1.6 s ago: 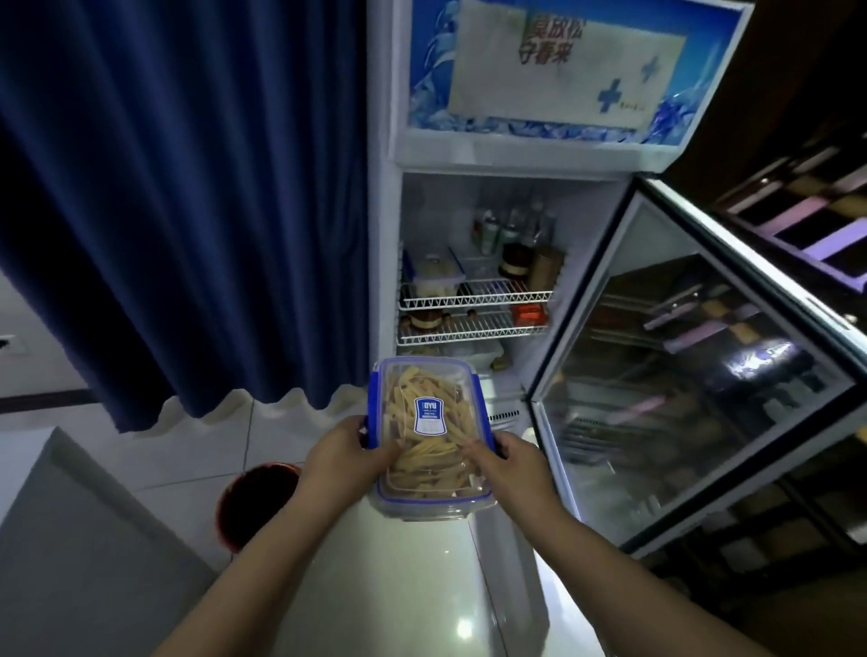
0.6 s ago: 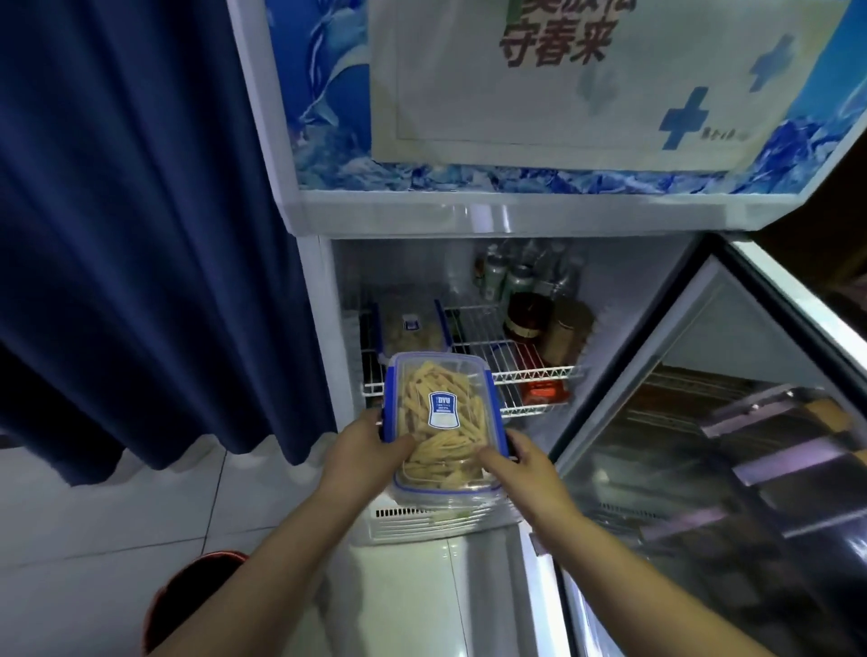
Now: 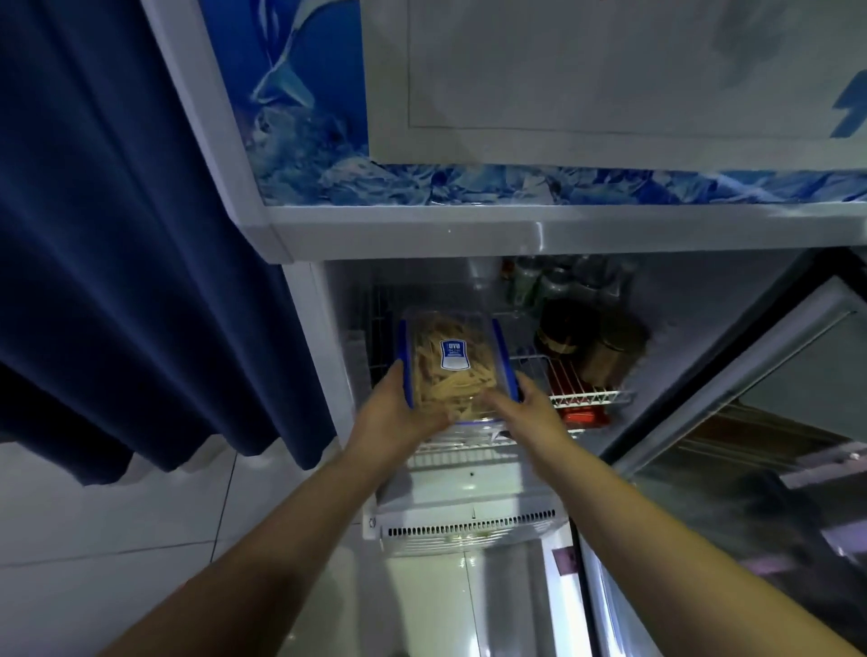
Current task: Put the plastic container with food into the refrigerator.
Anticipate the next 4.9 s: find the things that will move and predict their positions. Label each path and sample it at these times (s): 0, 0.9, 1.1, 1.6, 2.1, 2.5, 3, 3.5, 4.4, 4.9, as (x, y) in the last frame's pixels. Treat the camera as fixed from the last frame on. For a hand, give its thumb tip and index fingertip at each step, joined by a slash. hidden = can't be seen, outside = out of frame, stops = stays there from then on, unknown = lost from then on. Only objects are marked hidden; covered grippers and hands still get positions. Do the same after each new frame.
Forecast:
clear food container with blue clips: (455, 366) (427, 322) (427, 320) (432, 321) (431, 328) (431, 328) (431, 328) (431, 328) (431, 328) hidden
glass refrigerator door: (759, 494) (759, 494) (759, 494) (759, 494) (759, 494) (759, 494) (759, 494) outside outside (553, 516)
left hand: (458, 415)/(437, 367) (424, 363)/(419, 329) (422, 362)/(419, 331) (434, 381)/(432, 356) (481, 419)/(487, 394) (545, 486)/(554, 450) outside unknown
right hand: (480, 391)/(486, 374) (472, 365)/(478, 324) (474, 360)/(479, 319) (492, 387)/(487, 351) (578, 440)/(566, 412) (668, 530)/(647, 496) outside unknown

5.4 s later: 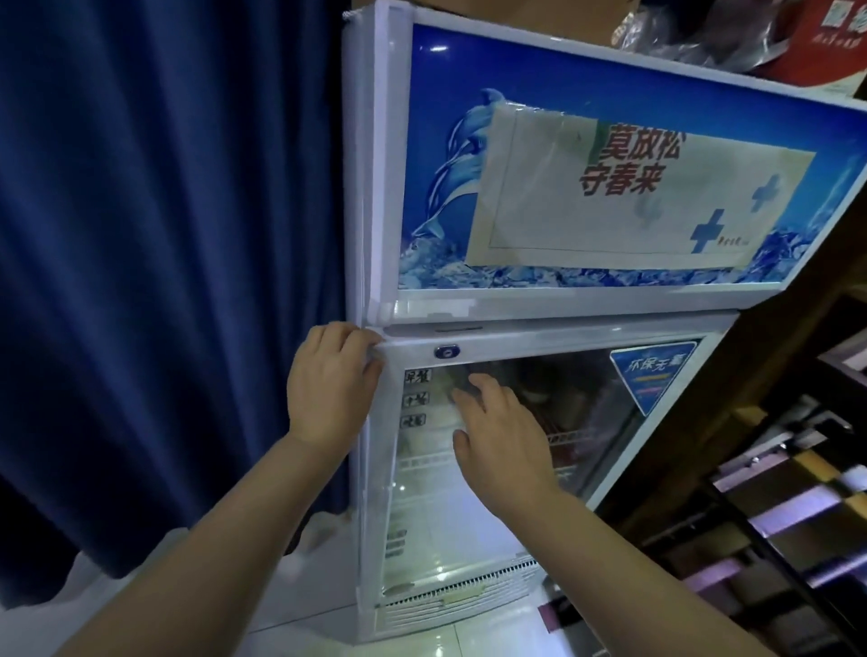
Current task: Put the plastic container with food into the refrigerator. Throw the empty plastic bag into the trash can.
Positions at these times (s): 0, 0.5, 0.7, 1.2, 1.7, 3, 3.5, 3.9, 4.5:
glass refrigerator door: (522, 467) (523, 463) (377, 539) stops
left hand: (367, 357)/(366, 344) (354, 352)/(348, 365) (330, 417)/(329, 426) outside unknown
right hand: (462, 451)/(459, 411) (462, 452)/(457, 429) (469, 471)/(460, 454) (365, 607)/(358, 599) outside unknown

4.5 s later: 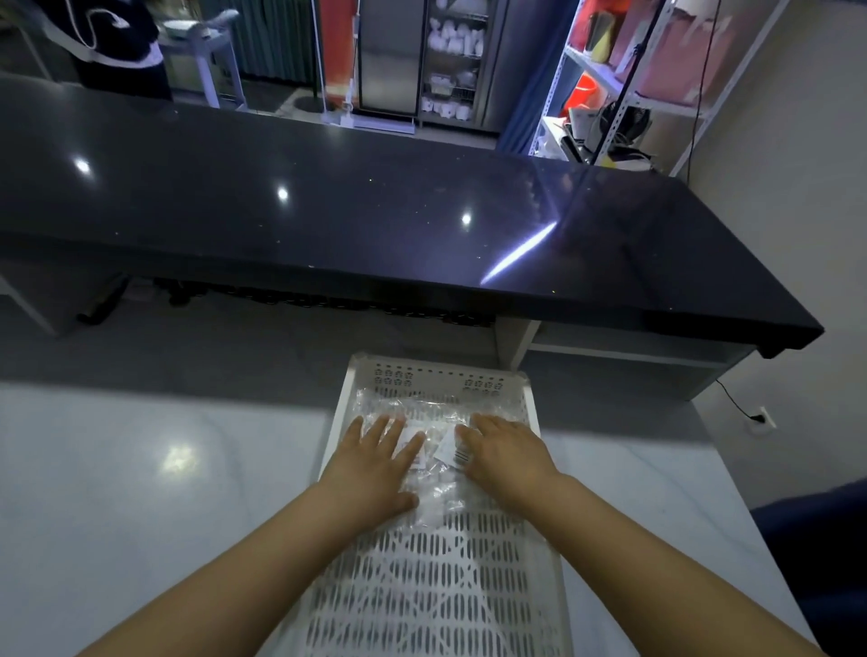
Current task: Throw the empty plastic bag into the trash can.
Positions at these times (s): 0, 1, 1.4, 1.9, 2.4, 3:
empty clear plastic bags with barcode labels: (433, 454) (446, 458) (603, 513) outside outside outside
left hand: (421, 490)/(423, 423) (413, 431)/(364, 340) (536, 446)/(505, 392) (811, 606)/(782, 567) outside outside
right hand: (463, 459)/(459, 424) (478, 431)/(487, 426) (626, 479)/(649, 493) outside outside outside

